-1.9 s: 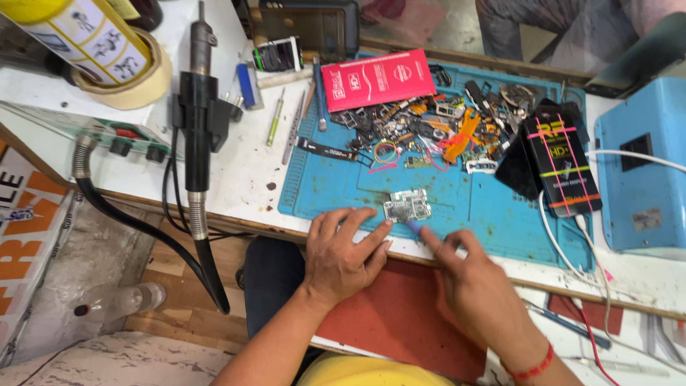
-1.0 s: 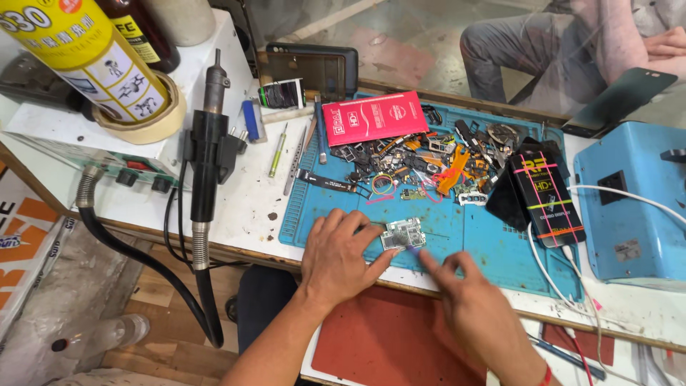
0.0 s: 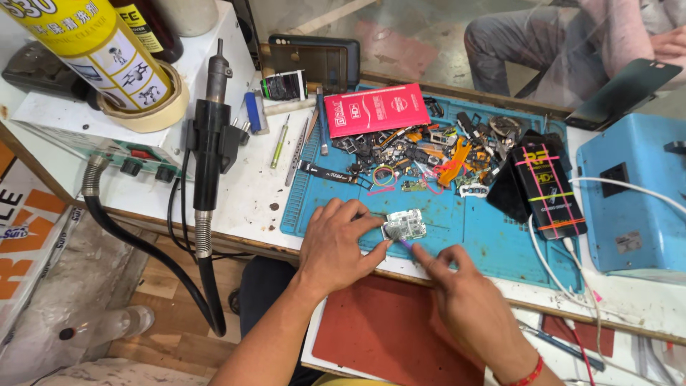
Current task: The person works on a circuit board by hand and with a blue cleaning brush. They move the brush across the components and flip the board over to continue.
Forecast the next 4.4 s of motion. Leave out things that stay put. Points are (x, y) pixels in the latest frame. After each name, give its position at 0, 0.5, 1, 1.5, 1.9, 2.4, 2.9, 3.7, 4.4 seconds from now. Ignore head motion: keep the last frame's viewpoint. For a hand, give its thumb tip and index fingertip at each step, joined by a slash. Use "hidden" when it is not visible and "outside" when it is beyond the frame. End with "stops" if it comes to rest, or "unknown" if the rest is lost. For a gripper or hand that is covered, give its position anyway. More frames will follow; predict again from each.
blue cleaning toothbrush: (406, 244) (419, 227) (427, 229) (414, 245) (424, 240) (406, 249) (416, 242) (418, 235) (414, 240)
right hand: (439, 288)/(414, 246) (447, 268)/(427, 232) (451, 267)/(434, 232) (440, 277)/(411, 241) (449, 276)/(423, 236) (437, 294)/(414, 249) (446, 280)/(423, 246) (447, 281)/(425, 239) (438, 286)/(411, 237)

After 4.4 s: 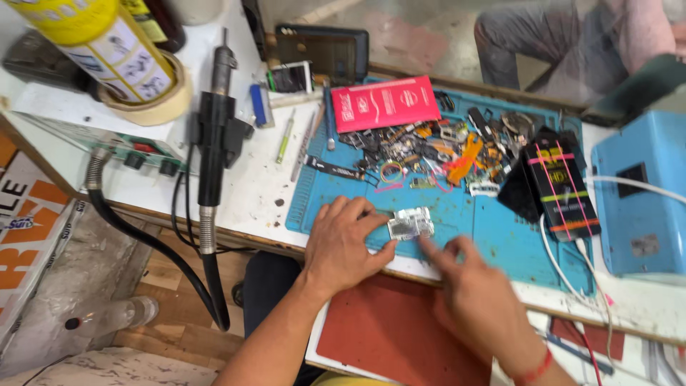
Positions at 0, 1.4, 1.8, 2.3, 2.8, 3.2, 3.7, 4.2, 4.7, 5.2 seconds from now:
blue cleaning toothbrush: (422, 238) (414, 227) (430, 220) (427, 224) (411, 235) (428, 222) (429, 230) (421, 238) (411, 240) (417, 236)
left hand: (394, 245)/(387, 221) (391, 260)/(395, 240) (392, 261)/(394, 243) (392, 261)/(393, 242) (391, 260)/(394, 240) (395, 244)/(388, 212) (394, 233)/(387, 218) (396, 242)/(383, 221) (396, 242)/(385, 221) (402, 268)/(398, 237)
right hand: (446, 286)/(419, 235) (438, 275)/(416, 225) (463, 264)/(440, 217) (455, 265)/(431, 222) (447, 277)/(414, 229) (455, 263)/(436, 222) (455, 279)/(429, 225) (443, 281)/(423, 236) (444, 289)/(418, 240) (447, 280)/(422, 234)

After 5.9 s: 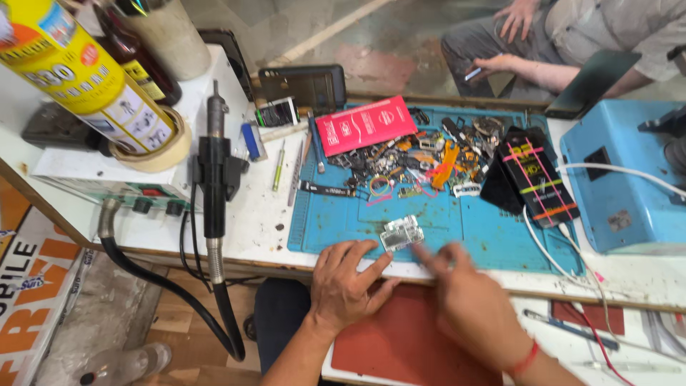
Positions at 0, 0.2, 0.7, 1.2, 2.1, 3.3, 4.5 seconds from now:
blue cleaning toothbrush: (415, 244) (402, 252) (413, 256) (421, 231) (416, 249) (423, 238) (416, 230)
left hand: (395, 281)/(388, 256) (396, 279)/(389, 254) (395, 287)/(390, 260) (392, 282)/(388, 259) (381, 259)/(376, 237) (383, 269)/(382, 258) (381, 267)/(383, 256)
right hand: (445, 289)/(414, 242) (433, 293)/(406, 246) (446, 292)/(413, 251) (456, 278)/(431, 230) (447, 289)/(418, 248) (447, 275)/(431, 239) (451, 279)/(424, 227)

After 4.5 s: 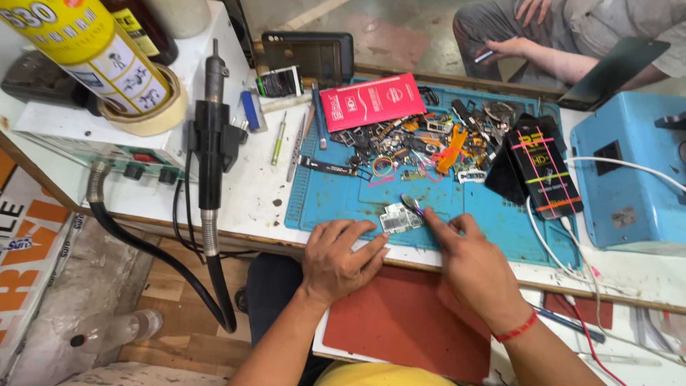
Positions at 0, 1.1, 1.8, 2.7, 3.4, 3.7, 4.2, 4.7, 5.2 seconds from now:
blue cleaning toothbrush: (420, 212) (404, 238) (409, 243) (418, 224) (420, 220) (407, 232) (414, 227) (423, 214) (425, 215)
left hand: (383, 248)/(385, 237) (385, 248)/(387, 238) (398, 249)/(385, 219) (388, 239)/(385, 221) (397, 245)/(385, 221) (396, 237)/(386, 214) (393, 236)/(384, 216) (390, 235)/(382, 215) (391, 250)/(392, 236)
right hand: (453, 263)/(428, 210) (436, 274)/(408, 235) (441, 288)/(413, 238) (453, 267)/(428, 215) (451, 265)/(425, 217) (436, 272)/(412, 230) (441, 262)/(416, 226) (452, 258)/(430, 208) (453, 263)/(430, 215)

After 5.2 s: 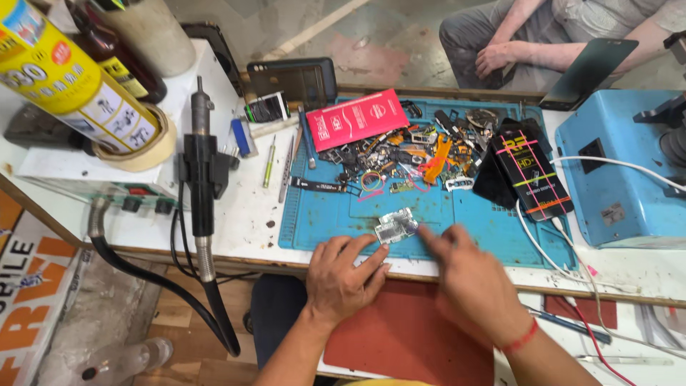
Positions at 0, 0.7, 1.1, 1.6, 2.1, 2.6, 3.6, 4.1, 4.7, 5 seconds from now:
blue cleaning toothbrush: (416, 227) (411, 232) (397, 240) (398, 242) (401, 229) (405, 205) (401, 235) (402, 246) (409, 232) (398, 245)
left hand: (385, 265)/(385, 250) (386, 267)/(382, 248) (386, 265)/(383, 247) (387, 265)/(384, 248) (385, 265)/(382, 250) (383, 264)/(382, 248) (387, 262)/(385, 246) (390, 249)/(378, 226) (382, 248)/(373, 231) (387, 252)/(381, 248)
right hand: (448, 272)/(421, 226) (441, 266)/(416, 229) (435, 275)/(406, 235) (432, 276)/(400, 238) (445, 239)/(396, 226) (450, 206)/(408, 195) (441, 258)/(406, 227) (431, 285)/(408, 241) (437, 280)/(411, 230) (424, 283)/(403, 241)

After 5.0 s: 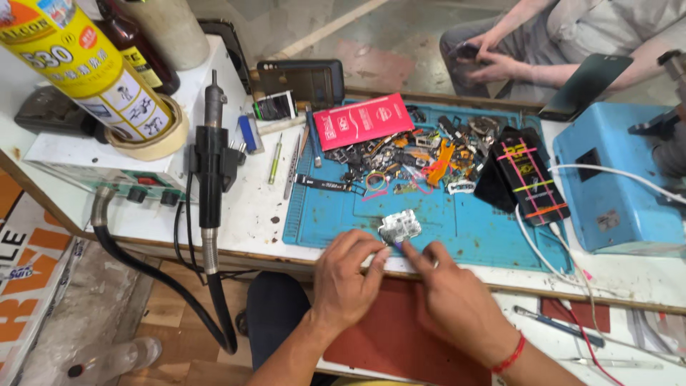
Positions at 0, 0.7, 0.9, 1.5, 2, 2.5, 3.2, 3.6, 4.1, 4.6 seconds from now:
blue cleaning toothbrush: (399, 243) (415, 224) (408, 225) (395, 244) (411, 234) (412, 223) (412, 216) (396, 243) (396, 242) (403, 237)
left hand: (390, 248)/(384, 244) outside (411, 254)/(402, 221) (389, 249)/(378, 220) (386, 250)/(374, 229) (386, 252)/(373, 235) (385, 263)/(382, 247) (385, 263)/(385, 247) (384, 261)/(384, 243) (382, 255)/(380, 243)
right hand: (424, 281)/(403, 239) (446, 267)/(423, 224) (443, 273)/(418, 231) (429, 282)/(397, 242) (442, 267)/(413, 231) (442, 264)/(421, 220) (444, 249)/(422, 214) (435, 282)/(401, 243) (433, 279)/(400, 239) (433, 269)/(405, 237)

